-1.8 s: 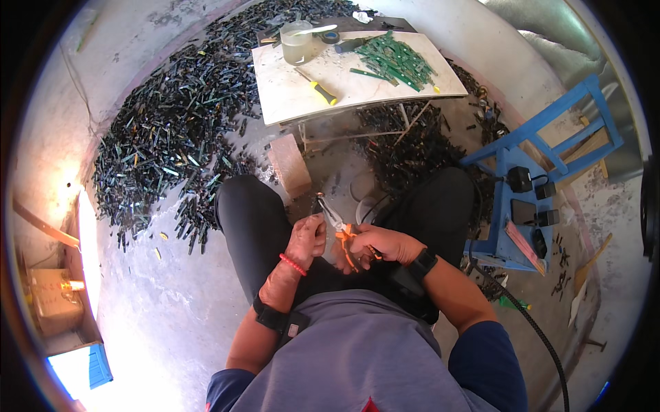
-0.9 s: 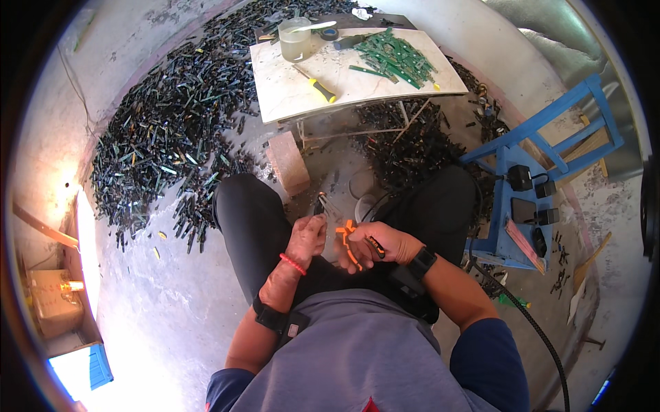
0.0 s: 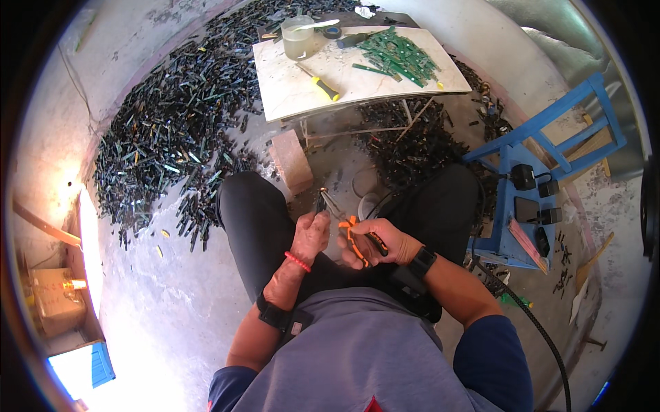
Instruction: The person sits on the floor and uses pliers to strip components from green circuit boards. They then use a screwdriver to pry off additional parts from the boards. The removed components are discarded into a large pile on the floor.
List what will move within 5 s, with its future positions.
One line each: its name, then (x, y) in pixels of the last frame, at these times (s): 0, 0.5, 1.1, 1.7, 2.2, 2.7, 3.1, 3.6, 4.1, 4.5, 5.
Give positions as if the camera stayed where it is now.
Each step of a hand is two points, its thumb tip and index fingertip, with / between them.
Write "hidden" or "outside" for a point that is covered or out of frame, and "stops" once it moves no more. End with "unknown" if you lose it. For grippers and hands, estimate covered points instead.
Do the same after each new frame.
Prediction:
right hand: (356, 224)/(343, 246) (352, 222)/(341, 244) (350, 241)/(352, 249) (353, 247)/(351, 251) (354, 241)/(345, 248) (353, 239)/(346, 249) (354, 237)/(346, 251) (352, 246)/(350, 251) (358, 234)/(363, 225) stops

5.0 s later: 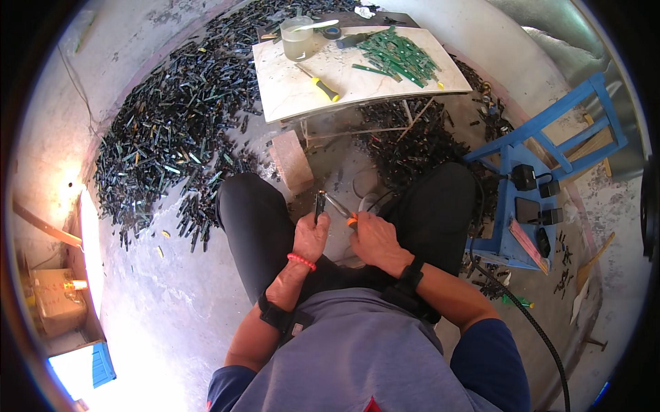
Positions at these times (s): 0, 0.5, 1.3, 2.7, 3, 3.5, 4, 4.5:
orange-handled needle-nose pliers: (351, 219) (351, 219) (346, 220) (345, 224) (344, 224) (345, 223) (344, 220) (354, 201)
right hand: (357, 233)/(363, 225) (357, 233)/(363, 223) (352, 235)/(359, 224) (348, 239)/(356, 232) (346, 240)/(355, 233) (347, 239)/(353, 236) (348, 235)/(351, 224) (366, 203)/(365, 197)

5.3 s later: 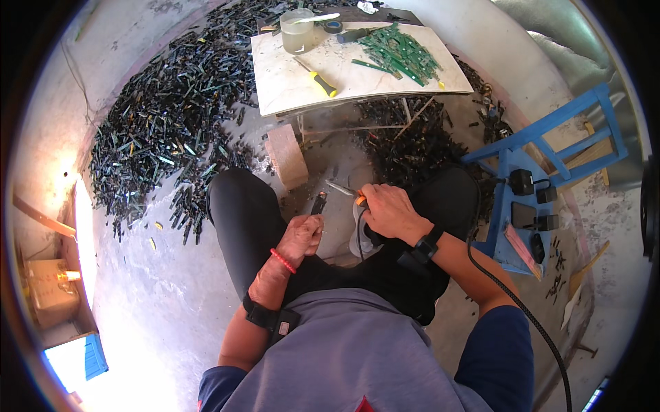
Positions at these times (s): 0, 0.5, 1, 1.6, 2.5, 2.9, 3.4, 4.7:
orange-handled needle-nose pliers: (360, 197) (358, 198) (357, 195) (357, 194) (356, 194) (358, 189) (357, 192) (349, 221)
right hand: (370, 209)/(370, 197) (373, 203)/(368, 191) (369, 195)/(367, 186) (368, 192)/(369, 187) (370, 194)/(364, 186) (371, 186)/(368, 179) (370, 195)/(369, 190) (358, 235)/(353, 249)

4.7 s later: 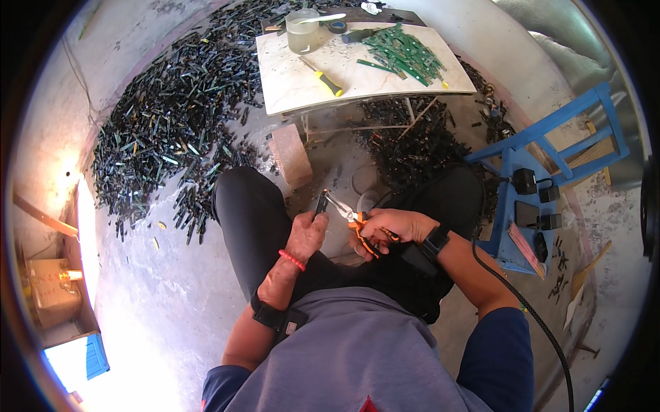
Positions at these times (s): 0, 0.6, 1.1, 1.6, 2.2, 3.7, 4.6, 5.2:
right hand: (364, 233)/(359, 247) (358, 227)/(361, 245) (353, 226)/(359, 244) (349, 230)/(360, 238) (351, 226)/(356, 245) stops

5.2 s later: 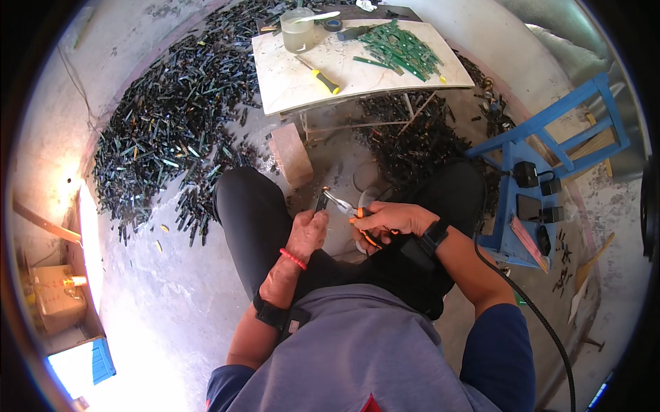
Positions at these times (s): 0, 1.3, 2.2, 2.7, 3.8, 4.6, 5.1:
orange-handled needle-nose pliers: (356, 214) (354, 216) (350, 219) (344, 219) (344, 220) (344, 222) (351, 216)
right hand: (355, 223)/(364, 243) (352, 226)/(359, 242) (353, 224)/(351, 248) (346, 220)/(341, 248) (346, 221)/(339, 250) (340, 229)/(346, 248) (348, 226)/(359, 230)

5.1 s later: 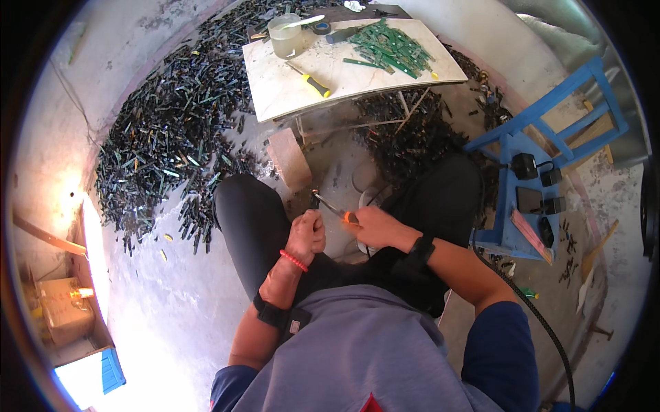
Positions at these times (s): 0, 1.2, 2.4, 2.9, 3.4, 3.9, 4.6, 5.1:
orange-handled needle-nose pliers: (349, 217) (344, 223) (348, 222) (345, 222) (349, 219) (351, 199) (342, 80) (332, 76)
left hand: (316, 210)/(314, 226) (314, 209)/(314, 225) (320, 214)/(318, 231) (319, 213)/(316, 228) (312, 207)/(312, 226) (313, 209)/(312, 227) (296, 206)/(306, 230) (292, 202)/(308, 223)
right hand: (346, 228)/(358, 230) (345, 229)/(346, 253) (348, 230)/(357, 250) (342, 234)/(353, 246) (350, 223)/(351, 248) (349, 217)/(355, 221) (342, 92)/(357, 83) (338, 111)/(344, 106)

